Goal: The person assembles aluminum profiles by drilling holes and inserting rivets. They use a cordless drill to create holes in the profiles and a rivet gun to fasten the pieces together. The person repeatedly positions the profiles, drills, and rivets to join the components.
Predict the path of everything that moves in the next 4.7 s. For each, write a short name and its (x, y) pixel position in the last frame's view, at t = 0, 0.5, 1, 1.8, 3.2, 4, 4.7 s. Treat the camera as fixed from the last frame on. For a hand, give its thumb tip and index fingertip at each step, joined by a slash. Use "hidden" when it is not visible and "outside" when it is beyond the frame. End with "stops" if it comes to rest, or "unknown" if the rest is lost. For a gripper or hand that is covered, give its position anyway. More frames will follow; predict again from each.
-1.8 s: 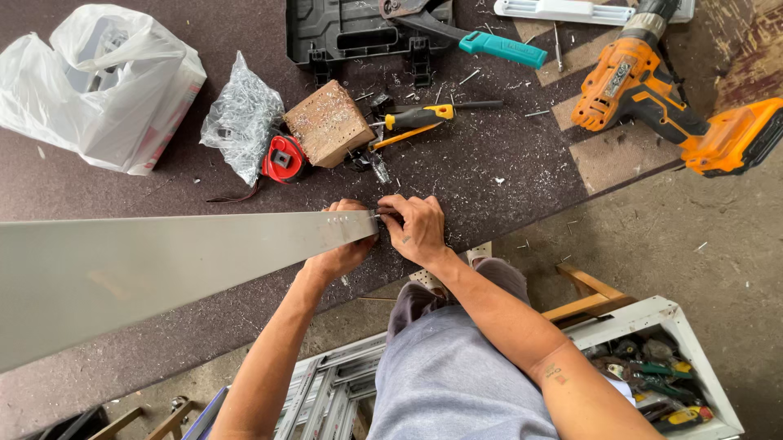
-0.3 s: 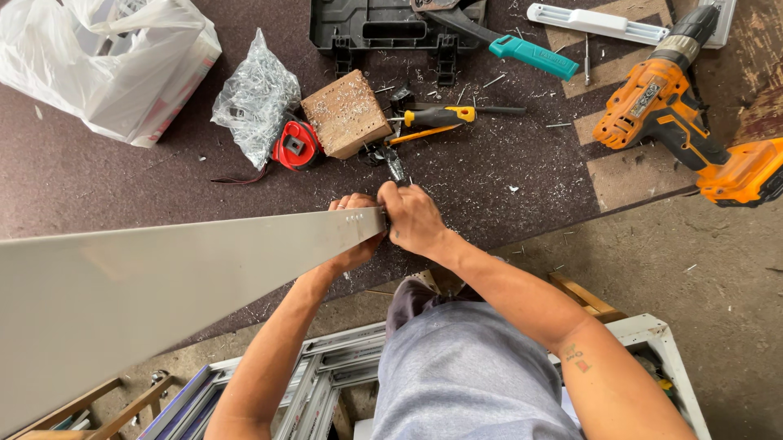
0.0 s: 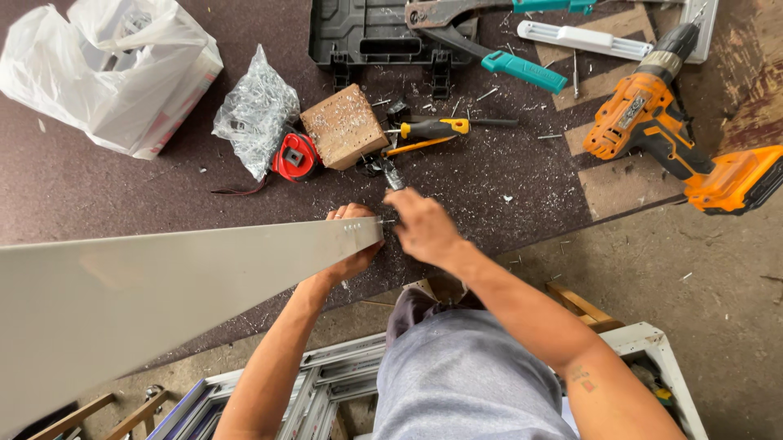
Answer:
white rectangular aluminum frame: (184, 284) (196, 274) (198, 267) (197, 189) (332, 314) (336, 312) (338, 303)
rivet gun with teal handles: (483, 34) (499, 18) (548, 228) (453, 292) (436, 298) stops
left hand: (382, 239)/(375, 221) (384, 240)/(375, 222) (382, 244)/(375, 228) (382, 240)/(377, 234) (377, 253)/(375, 242) (384, 255)/(370, 245) (383, 251)/(368, 240)
right hand: (400, 227)/(391, 203) (479, 60)/(493, 41) (561, 225)/(554, 199) (446, 258)/(455, 263) (442, 359)/(427, 352) (465, 321)/(430, 318) (469, 311)/(456, 343)

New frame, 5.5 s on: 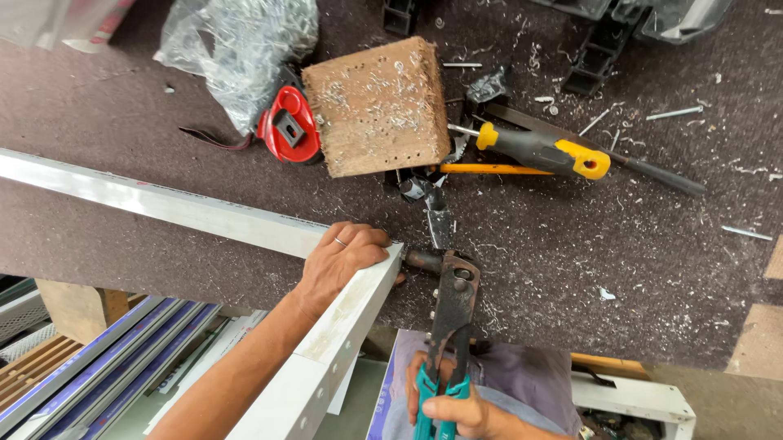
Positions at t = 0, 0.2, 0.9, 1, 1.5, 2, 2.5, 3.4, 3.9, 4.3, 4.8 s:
white rectangular aluminum frame: (328, 348) (317, 353) (170, 331) (168, 337) (139, 226) (130, 166) (50, 283) (141, 283) (146, 273) (146, 264) (151, 273)
rivet gun with teal handles: (449, 348) (448, 344) (438, 348) (435, 345) (539, 337) outside (692, 11) stops
orange cordless drill: outside outside outside outside outside outside outside (555, 345) (536, 344) (531, 329) (528, 323)
left hand: (401, 277)/(384, 262) (400, 277)/(384, 259) (370, 260)/(379, 249) (377, 260)/(376, 250) (386, 268)/(384, 257) (389, 250)/(386, 232) (332, 345)/(290, 258) (277, 339)/(327, 241) (282, 329)/(336, 238) (282, 323)/(339, 236) (280, 321)/(337, 242)
right hand: (436, 408)/(419, 390) (472, 395)/(437, 360) (466, 425)/(394, 383) (444, 429)/(399, 386) (506, 437)/(494, 388) outside outside (535, 336)/(507, 308) (519, 333)/(489, 311) (512, 324)/(500, 311) (508, 321)/(499, 312)

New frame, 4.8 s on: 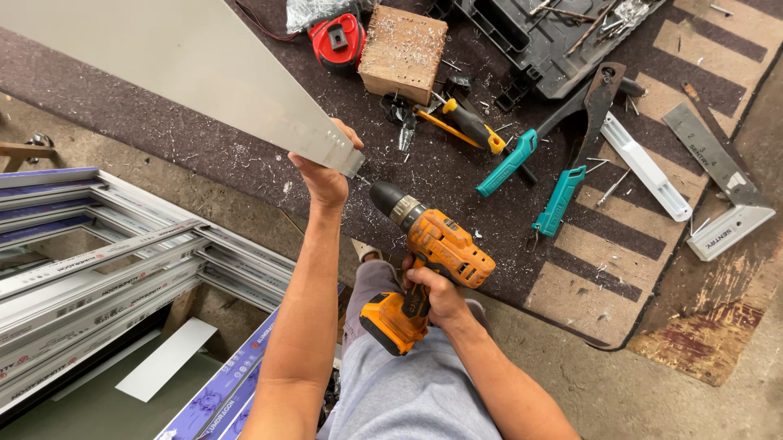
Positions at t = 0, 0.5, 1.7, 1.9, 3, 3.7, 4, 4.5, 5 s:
white rectangular aluminum frame: (220, 67) (218, 65) (234, 64) (245, 69) (247, 64) (230, 52) (227, 45) (234, 64) outside
orange cordless drill: (431, 263) (429, 262) (425, 264) (421, 262) (419, 265) (418, 263) (453, 300) (692, 315) (672, 270)
left hand: (287, 159)/(342, 145) (285, 162)/(342, 146) (285, 159)/(344, 141) (293, 160)/(347, 144) (288, 156)/(345, 137) (287, 157)/(344, 136) (277, 155)/(329, 130) (294, 158)/(346, 133) (298, 149)/(354, 126)
right hand: (411, 271)/(407, 264) (410, 270)/(407, 260) (405, 270)/(402, 261) (401, 271)/(398, 263) (412, 251)/(406, 245) (402, 258)/(397, 250) (445, 293)/(434, 267) (657, 315)/(716, 293) (407, 59)/(402, 45)

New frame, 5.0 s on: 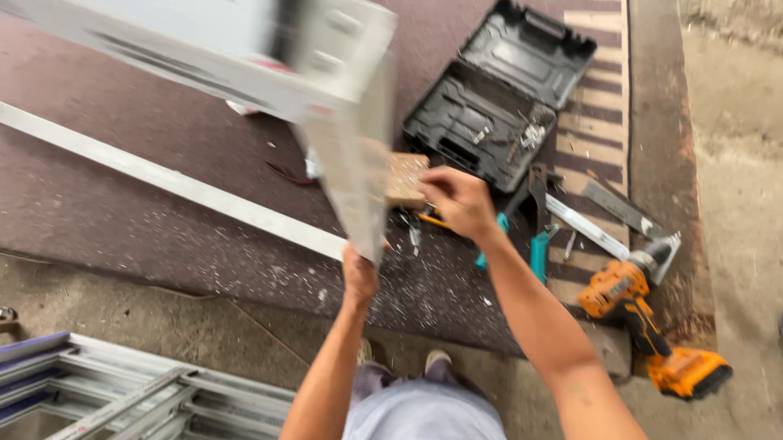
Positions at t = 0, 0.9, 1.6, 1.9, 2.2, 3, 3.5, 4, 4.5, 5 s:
white rectangular aluminum frame: (343, 153) (310, 96) (465, 166) (420, 146) (385, 139) (424, 120) (412, 134) (404, 156) (423, 172) (390, 150)
rivet gun with teal handles: (526, 220) (526, 220) (526, 220) (526, 220) (526, 220) (530, 211) (548, 252) (421, 357) (414, 353) (417, 346)
left hand: (353, 264)/(382, 242) (356, 246)/(379, 235) (368, 235)/(388, 223) (376, 240)/(399, 232) (375, 248)/(402, 236) (405, 247)/(415, 234) (404, 254)/(417, 241) (401, 246)/(414, 247) (401, 253)/(414, 245) (398, 252)/(414, 252)
right hand: (429, 192)/(425, 183) (352, 123)/(352, 119) (409, 170)/(409, 170) (406, 269)/(410, 267) (407, 269)/(411, 268) (504, 215)/(563, 214) (555, 246)/(556, 231) (443, 329)/(436, 314) (434, 322)/(426, 316) (444, 309)/(418, 318)

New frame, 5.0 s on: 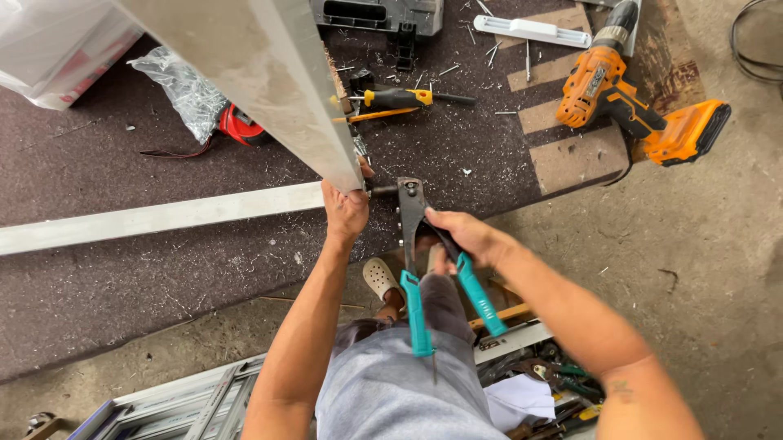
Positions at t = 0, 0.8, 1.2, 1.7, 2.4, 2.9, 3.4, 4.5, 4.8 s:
white rectangular aluminum frame: (269, 79) (165, 141) (183, 127) (229, 93) (226, 93) (236, 83) (254, 88) (265, 85) (265, 74)
rivet gun with teal handles: (431, 257) (407, 268) (422, 257) (412, 261) (422, 244) (416, 258) (427, 253) (425, 259) (510, 166)
left hand: (356, 190)/(373, 176) (347, 191)/(358, 176) (345, 193)/(359, 172) (347, 192)/(359, 168) (341, 193)/(357, 168) (345, 191)/(359, 164) (372, 181)/(350, 150) (359, 141)/(354, 151) (359, 143)/(350, 151)
right hand: (436, 210)/(416, 233) (408, 295)/(388, 305) (456, 270)/(438, 306) (457, 259)/(392, 294) (460, 277)/(443, 258) (455, 272)/(390, 293) (474, 243)/(440, 274) (435, 294)/(420, 293) (553, 229)/(517, 190)

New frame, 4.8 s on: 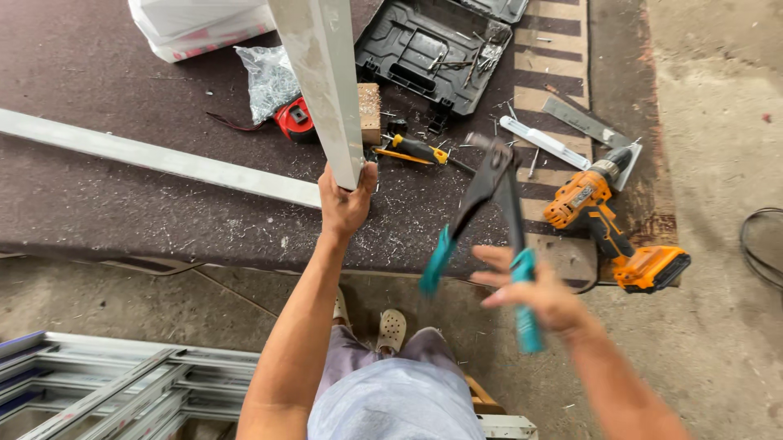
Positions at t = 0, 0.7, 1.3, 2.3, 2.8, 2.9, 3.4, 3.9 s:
white rectangular aluminum frame: (324, 86) (410, 62) (263, 203) (542, 156) (613, 161) (600, 143) (529, 47) (411, 62)
rivet gun with teal handles: (489, 232) (496, 128) (523, 177) stops
orange cordless drill: (599, 218) (599, 218) (599, 218) (599, 218) (629, 244) (634, 233) (617, 218) (519, 158)
left hand: (373, 162)/(364, 167) (392, 176)/(377, 158) (219, 233)/(213, 223) (321, 217)/(314, 213) (360, 199)/(348, 199) unknown
right hand: (505, 295)/(487, 253) (478, 145)/(521, 119) (495, 203)/(483, 203) (767, 328)/outside (614, 238)/(636, 211) (618, 234)/(642, 208) (607, 235)/(633, 184) (514, 170)/(507, 137)

